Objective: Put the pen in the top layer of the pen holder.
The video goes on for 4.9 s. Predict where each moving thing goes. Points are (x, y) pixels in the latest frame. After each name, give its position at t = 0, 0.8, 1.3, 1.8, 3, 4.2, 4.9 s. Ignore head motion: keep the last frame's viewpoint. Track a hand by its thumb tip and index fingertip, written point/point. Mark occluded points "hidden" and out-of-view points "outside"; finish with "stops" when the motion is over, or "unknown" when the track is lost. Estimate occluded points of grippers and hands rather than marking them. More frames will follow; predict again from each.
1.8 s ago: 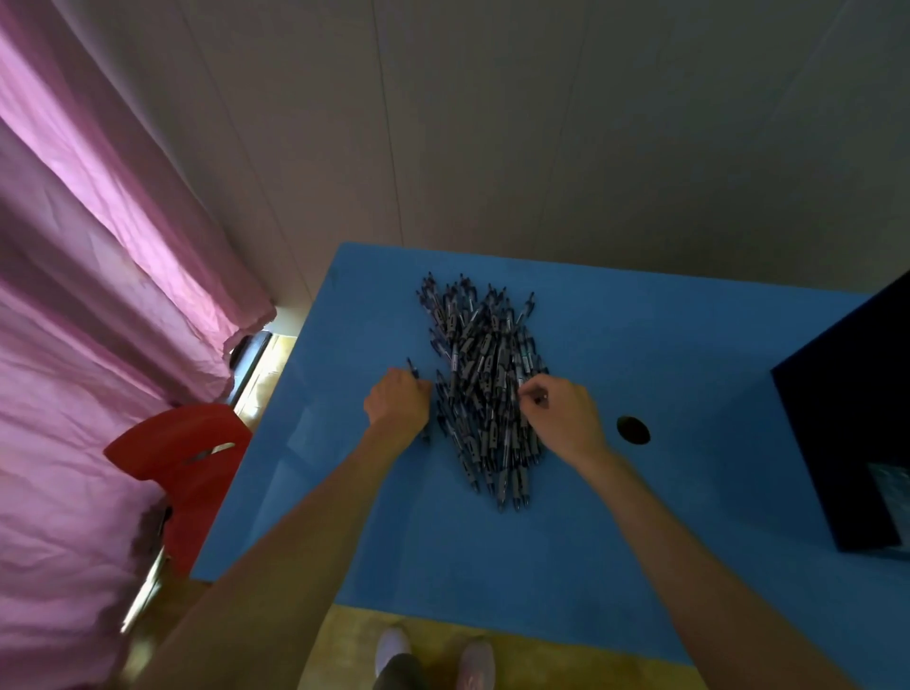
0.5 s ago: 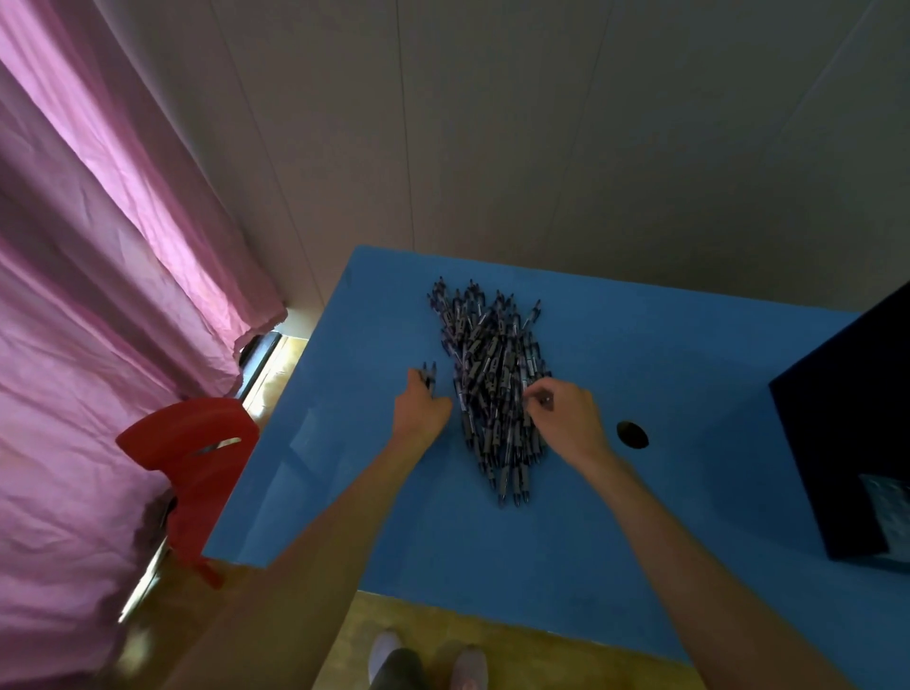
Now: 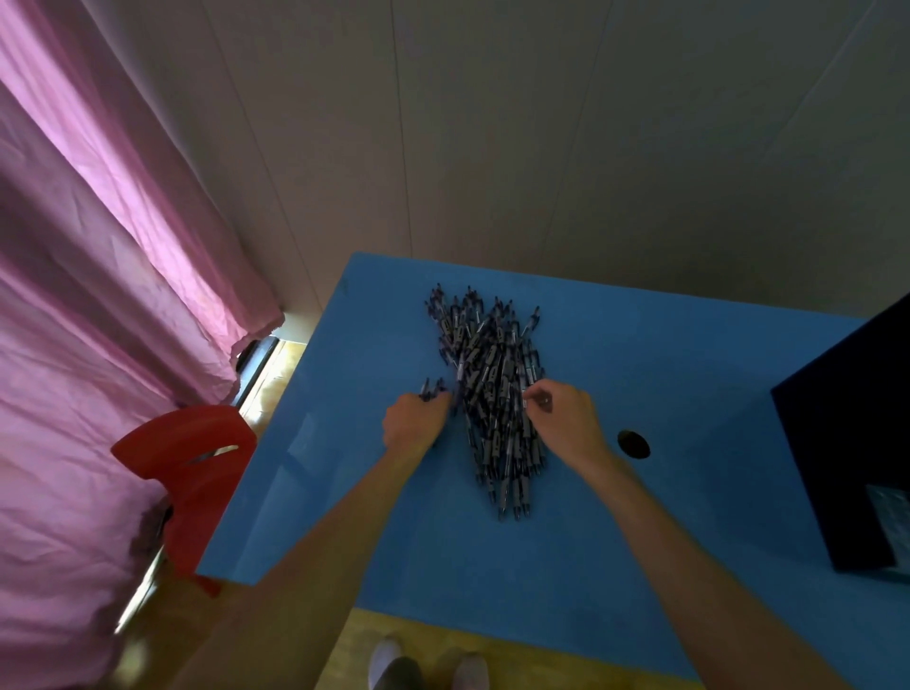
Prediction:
bunch of black pens: (431, 393) (447, 365) (427, 394) (445, 414) (394, 382) (504, 330) (903, 465)
left hand: (446, 395)/(434, 420) (456, 379)/(447, 389) (432, 415)/(424, 424) (478, 427)/(444, 437) (412, 378)/(396, 401) (500, 366)/(482, 370) (858, 508)/(856, 512)
right hand: (528, 401)/(522, 400) (544, 397)/(536, 395) (534, 406)/(527, 407) (532, 418)/(525, 420) (509, 396)/(498, 395) (582, 397)/(585, 387) outside

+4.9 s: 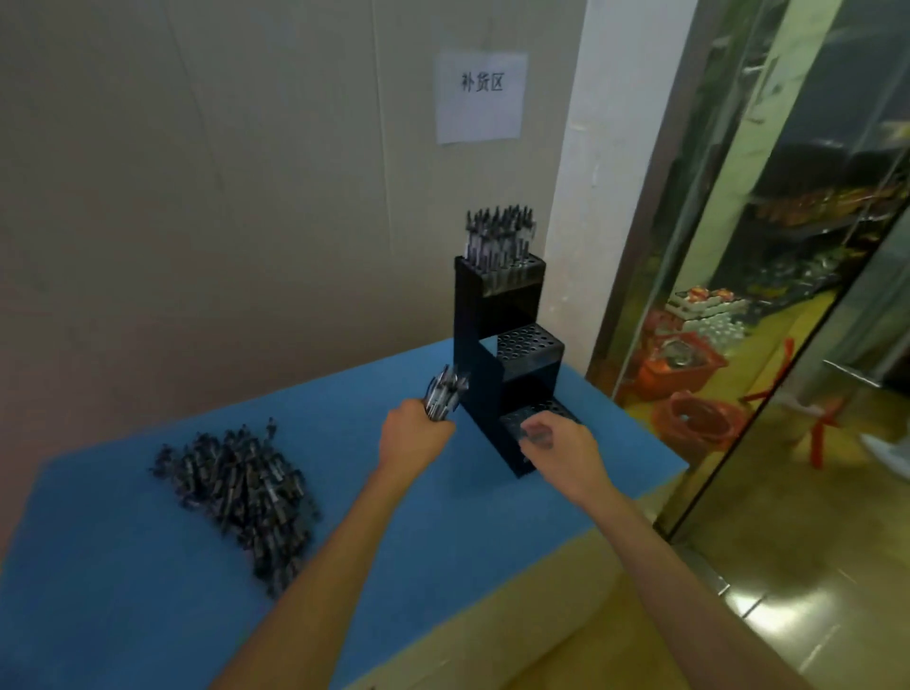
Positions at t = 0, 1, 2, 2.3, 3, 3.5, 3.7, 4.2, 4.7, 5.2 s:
bunch of black pens: (442, 397) (563, 308) (503, 269) (495, 264) (494, 264) (503, 261) (515, 258) (505, 262) (497, 261) (498, 261)
black gel pen: hidden hidden (552, 218) (534, 213) (521, 240) hidden hidden hidden hidden hidden
black gel pen: hidden hidden hidden hidden hidden hidden hidden (542, 222) (533, 223) (527, 242)
left hand: (444, 431)/(436, 433) (568, 337)/(566, 340) (506, 298)/(503, 301) (497, 292)/(498, 296) (497, 292)/(498, 295) (507, 287)/(510, 290) (521, 276)/(525, 283) (506, 287)/(508, 293) stops
right hand: (524, 440)/(523, 428) (584, 310)/(584, 319) (556, 206)/(556, 204) (535, 207)/(534, 209) (513, 245)/(517, 250) (527, 243)/(525, 257) (527, 256)/(525, 266) (551, 211)/(547, 212) (531, 216)/(529, 215) (527, 248)/(533, 255)

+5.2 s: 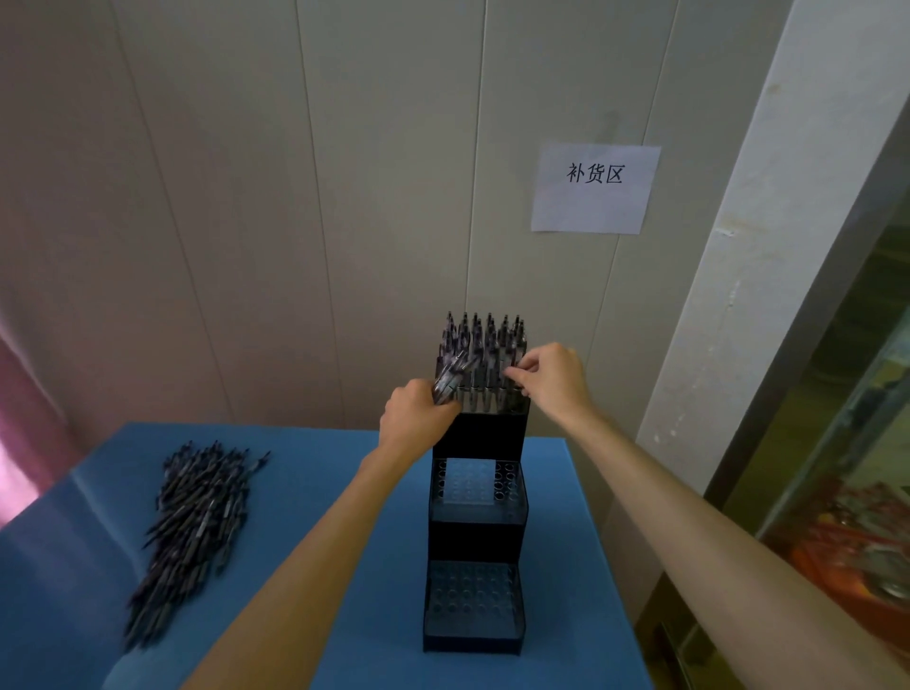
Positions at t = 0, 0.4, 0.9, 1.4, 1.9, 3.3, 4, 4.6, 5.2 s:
bunch of black pens: (451, 377) (463, 377) (469, 376) (445, 375) (442, 369) (443, 394) hidden hidden hidden
black gel pen: hidden hidden (484, 370) (547, 331) (529, 336) hidden hidden hidden hidden
black gel pen: hidden hidden hidden hidden hidden (447, 389) (452, 425) (442, 442) (442, 455)
left hand: (448, 408)/(439, 415) (465, 401)/(456, 415) (479, 398)/(469, 411) (445, 399)/(431, 411) (440, 393)/(427, 404) (448, 420)/(432, 433) (383, 446)/(364, 450) stops
right hand: (507, 370)/(513, 381) (483, 382)/(481, 377) (476, 376)/(477, 368) (552, 316)/(555, 317) (533, 328)/(533, 330) (446, 397)/(446, 388) (451, 409)/(464, 429) (441, 422)/(452, 435) (438, 445)/(455, 472)

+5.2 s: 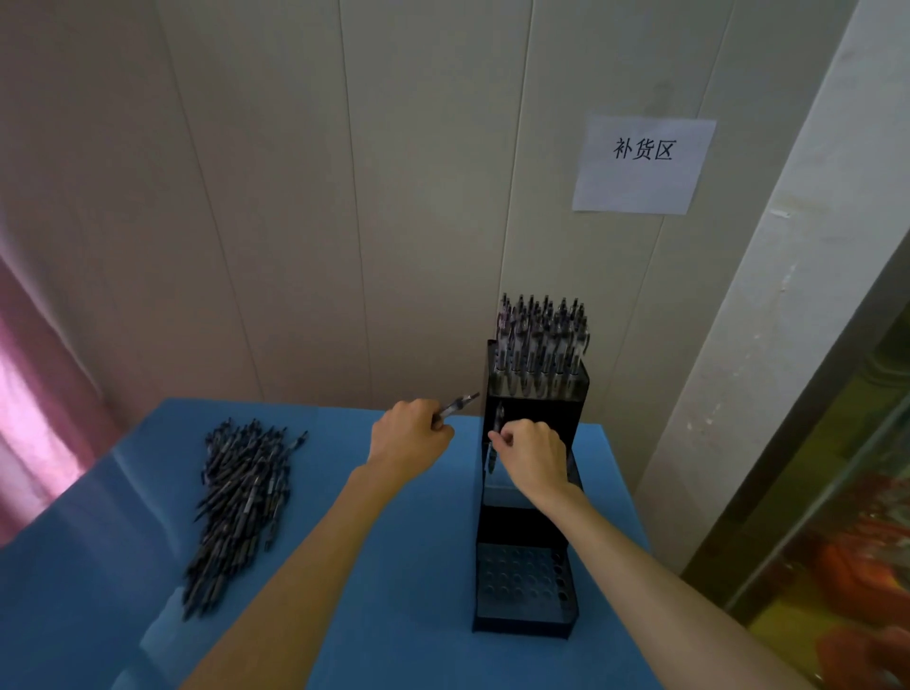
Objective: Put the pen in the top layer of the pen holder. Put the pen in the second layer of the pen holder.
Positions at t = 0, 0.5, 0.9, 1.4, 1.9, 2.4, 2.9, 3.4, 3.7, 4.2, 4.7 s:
black gel pen: (449, 410) (471, 408) (502, 397) (516, 413) (509, 440) (509, 441) (509, 441) (509, 441) (509, 441) (509, 441) hidden
left hand: (436, 426)/(426, 433) (461, 424)/(451, 432) (479, 442)/(469, 437) (471, 430)/(469, 415) (472, 429)/(469, 420) (466, 433)/(464, 420) (386, 487)/(379, 459) (154, 594)/(157, 557) (41, 648)/(55, 611) (78, 609)/(94, 591) (143, 549)/(149, 550)
right hand: (490, 429)/(508, 457) (478, 428)/(474, 416) (513, 389)/(509, 388) (517, 397)/(521, 393) (509, 430)/(514, 443) (521, 430)/(517, 434) (436, 471)/(430, 458) (243, 557)/(250, 531) (158, 597)/(169, 575) (183, 583)/(192, 571) (222, 555)/(229, 548)

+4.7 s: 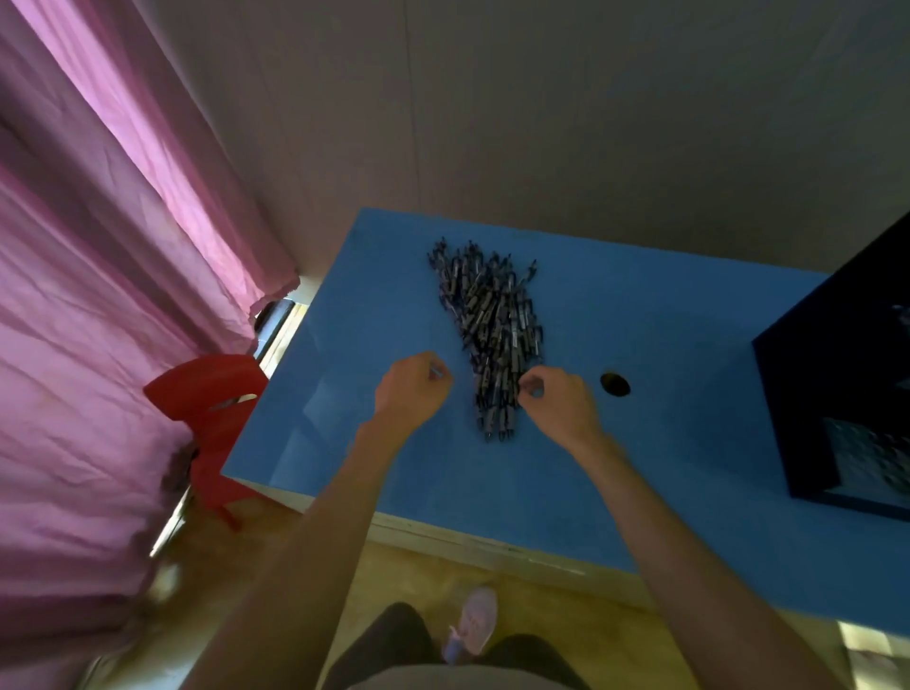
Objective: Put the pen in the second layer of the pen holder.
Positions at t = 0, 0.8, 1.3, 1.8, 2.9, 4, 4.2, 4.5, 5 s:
bunch of black pens: hidden (467, 371) (453, 378) (447, 368) (427, 305) (459, 300) (444, 305) (452, 307) (465, 313)
left hand: (444, 375)/(445, 377) (475, 382)/(466, 381) (461, 368)/(441, 399) (470, 382)/(443, 392) (433, 322)/(425, 335) (462, 316)/(449, 323) (455, 318)/(438, 333) (461, 322)/(445, 334) (471, 332)/(449, 331)
right hand: (524, 392)/(522, 384) (533, 383)/(526, 376) (529, 386)/(523, 381) (534, 386)/(528, 381) (547, 369)/(540, 367) (548, 361)/(542, 361) stops

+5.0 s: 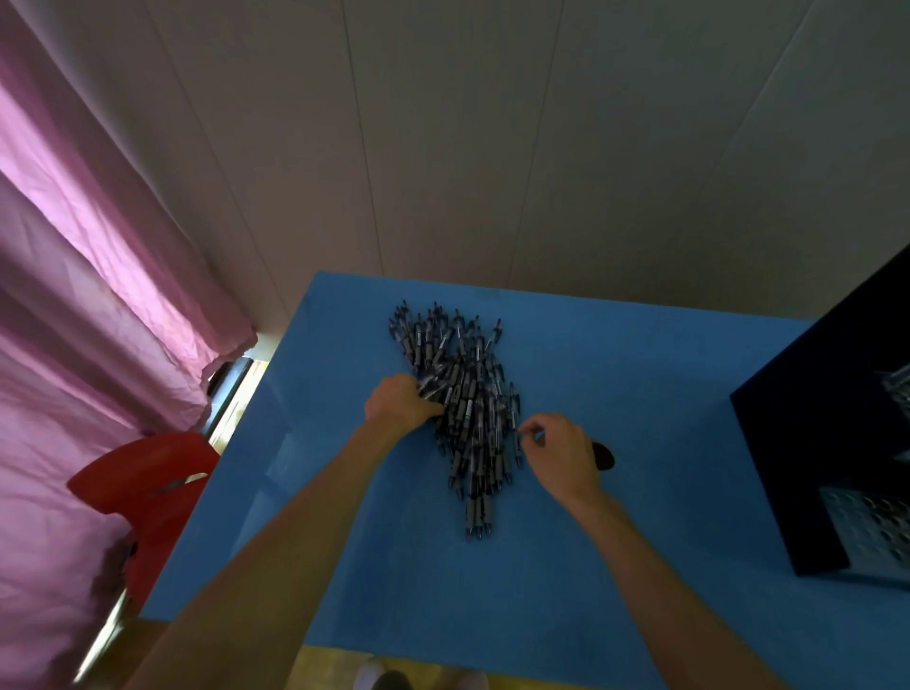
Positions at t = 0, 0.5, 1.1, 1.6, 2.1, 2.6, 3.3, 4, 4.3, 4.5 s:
bunch of black pens: (431, 387) (425, 398) (358, 393) (351, 390) (343, 393) (340, 397) (358, 383) (566, 379) (732, 447) outside
left hand: (439, 407)/(414, 409) (429, 429)/(416, 429) (389, 401)/(360, 419) (377, 388)/(362, 407) (363, 388)/(354, 395) (353, 385)/(347, 397) (373, 395)/(358, 416) (559, 408)/(538, 414) (705, 480)/(689, 480) (870, 566)/(856, 571)
right hand: (527, 433)/(522, 434) (519, 435)/(512, 434) (481, 430)/(471, 427) (461, 423)/(451, 416) (462, 427)/(451, 420) (451, 413)/(442, 402) (462, 413)/(451, 405) (663, 454)/(656, 449) (856, 564)/(840, 551) outside

